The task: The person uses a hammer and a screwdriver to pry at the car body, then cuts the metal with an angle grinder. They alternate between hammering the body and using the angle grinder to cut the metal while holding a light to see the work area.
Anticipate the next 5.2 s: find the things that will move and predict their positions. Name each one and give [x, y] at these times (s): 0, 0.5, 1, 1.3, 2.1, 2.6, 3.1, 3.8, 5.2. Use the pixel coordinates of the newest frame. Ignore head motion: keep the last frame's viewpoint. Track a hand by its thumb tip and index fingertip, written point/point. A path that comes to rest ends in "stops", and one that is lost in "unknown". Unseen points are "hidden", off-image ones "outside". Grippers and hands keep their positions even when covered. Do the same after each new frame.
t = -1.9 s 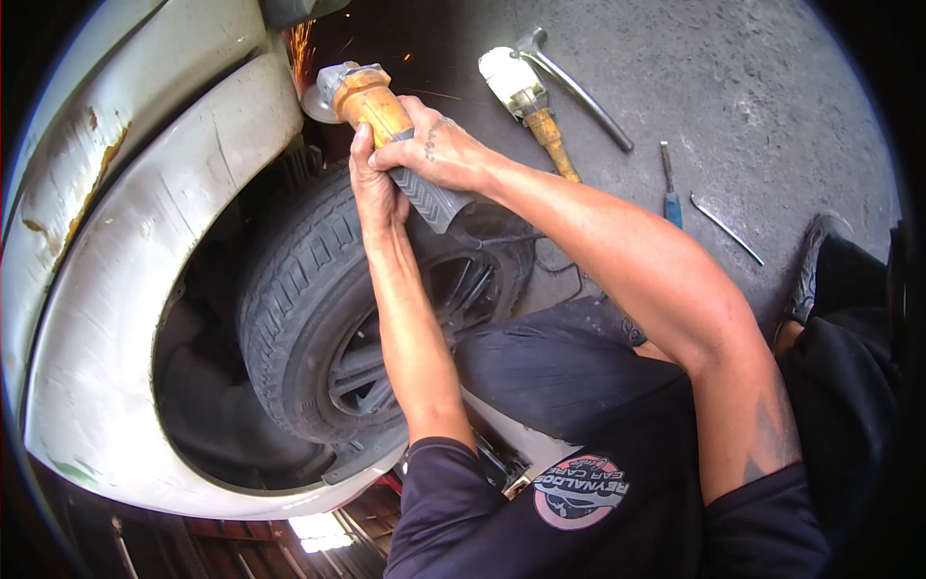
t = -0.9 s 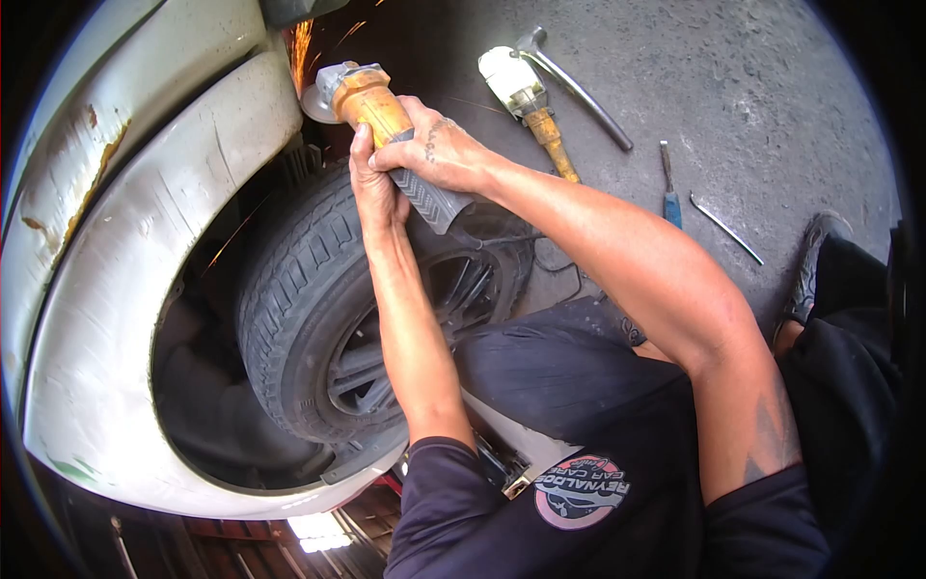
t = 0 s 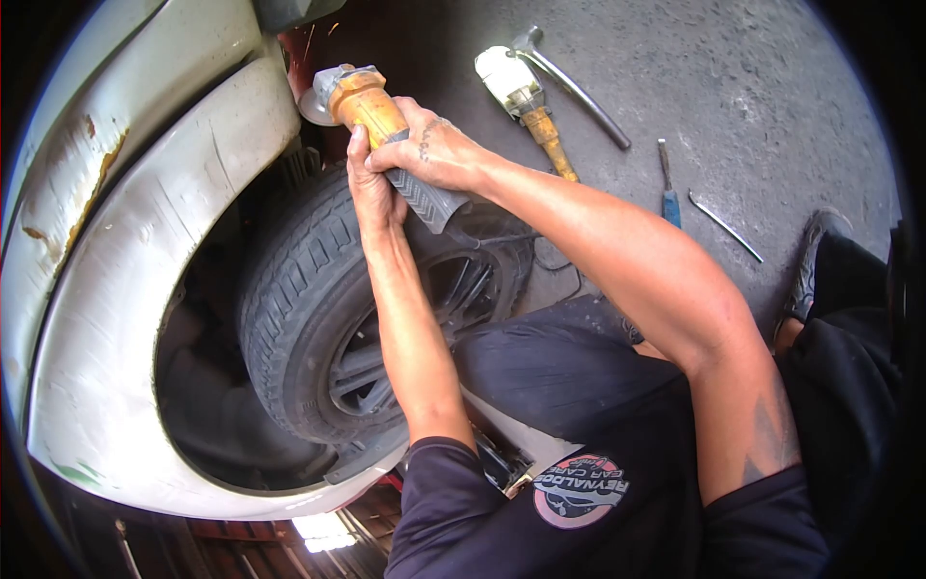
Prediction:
orange and black angle grinder: [383, 124] [387, 126] [399, 127] [449, 98] [560, 53] [615, 37] [630, 43] stops
metal ball-peen hammer: [573, 87] [573, 87] [573, 87] [573, 87] [573, 87] [573, 87] [573, 87] [538, 83] [375, 116]
left hand: [351, 129]/[383, 111] [354, 132]/[384, 113] [361, 138]/[390, 118] [495, 201]/[436, 148] [604, 146]/[544, 88] [664, 115]/[601, 76] [685, 136]/[630, 92] [258, 188]/[266, 174] [234, 149]/[261, 150]
right hand: [375, 163]/[392, 118] [382, 165]/[395, 118] [385, 155]/[394, 117] [419, 112]/[430, 101] [561, 38]/[538, 58] [613, 29]/[617, 49] [623, 61]/[641, 46] [541, 109]/[558, 104] [343, 119]/[348, 135]

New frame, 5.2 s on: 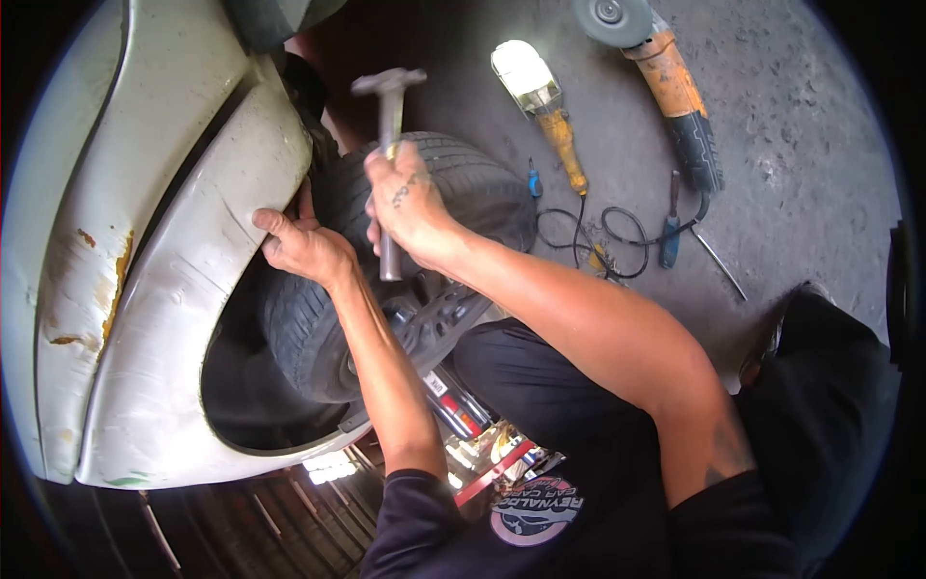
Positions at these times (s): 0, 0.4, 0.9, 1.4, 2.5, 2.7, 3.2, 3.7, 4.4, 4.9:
metal ball-peen hammer: [389, 159] [373, 173] [373, 215] [274, 334] hidden hidden hidden hidden hidden hidden
left hand: [250, 219]/[271, 186] [248, 218]/[271, 185] [308, 222]/[298, 203] [405, 162]/[402, 132] [310, 264]/[276, 232] [310, 270]/[274, 240] [309, 276]/[273, 244] [309, 277]/[274, 245] [318, 261]/[283, 227] [315, 261]/[281, 231]
right hand: [357, 169]/[363, 178] [365, 189]/[376, 186] [420, 228]/[405, 165] [279, 327]/[252, 313] [268, 240]/[256, 230] [275, 240]/[263, 229] [269, 242]/[259, 231] [265, 245]/[256, 234] [267, 241]/[260, 230] [252, 243]/[247, 229]

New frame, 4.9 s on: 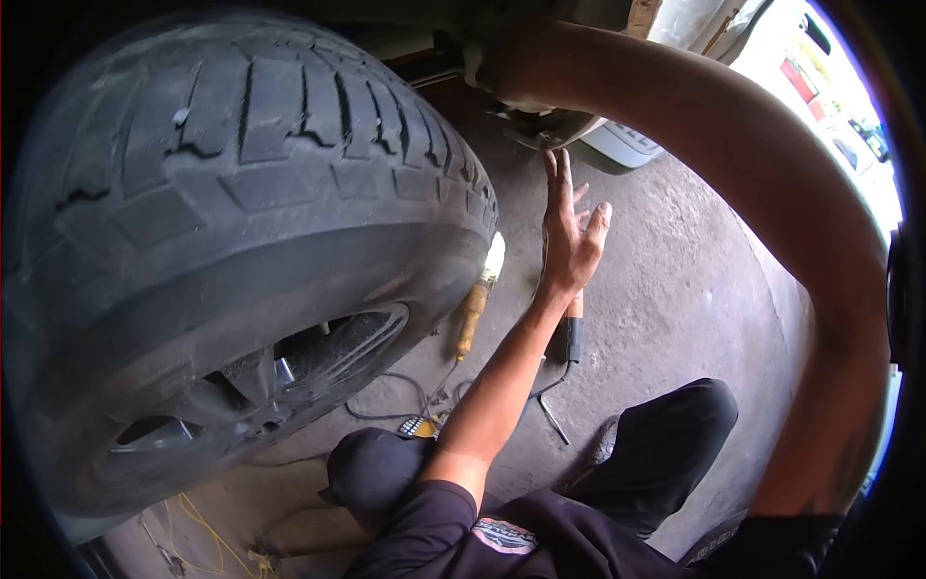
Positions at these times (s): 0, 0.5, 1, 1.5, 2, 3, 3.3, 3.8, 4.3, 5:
metal ball-peen hammer: hidden hidden hidden [608, 161] [614, 253] [541, 225] [542, 226] [543, 228] [540, 225] [508, 280]
left hand: [605, 204]/[557, 147] [599, 205]/[558, 155] [575, 190]/[544, 155] [536, 203]/[525, 187] [518, 251]/[520, 246] [604, 150]/[535, 135] [608, 150]/[534, 133] [614, 158]/[532, 130] [614, 156]/[536, 128] [590, 137]/[533, 128]
right hand: [513, 88]/[502, 77] [535, 100]/[526, 92] [529, 119]/[523, 110] [648, 190]/[628, 157] [625, 271]/[625, 262] [556, 220]/[530, 208] [557, 221]/[529, 209] [557, 223]/[530, 214] [552, 220]/[529, 215] [509, 271]/[501, 273]

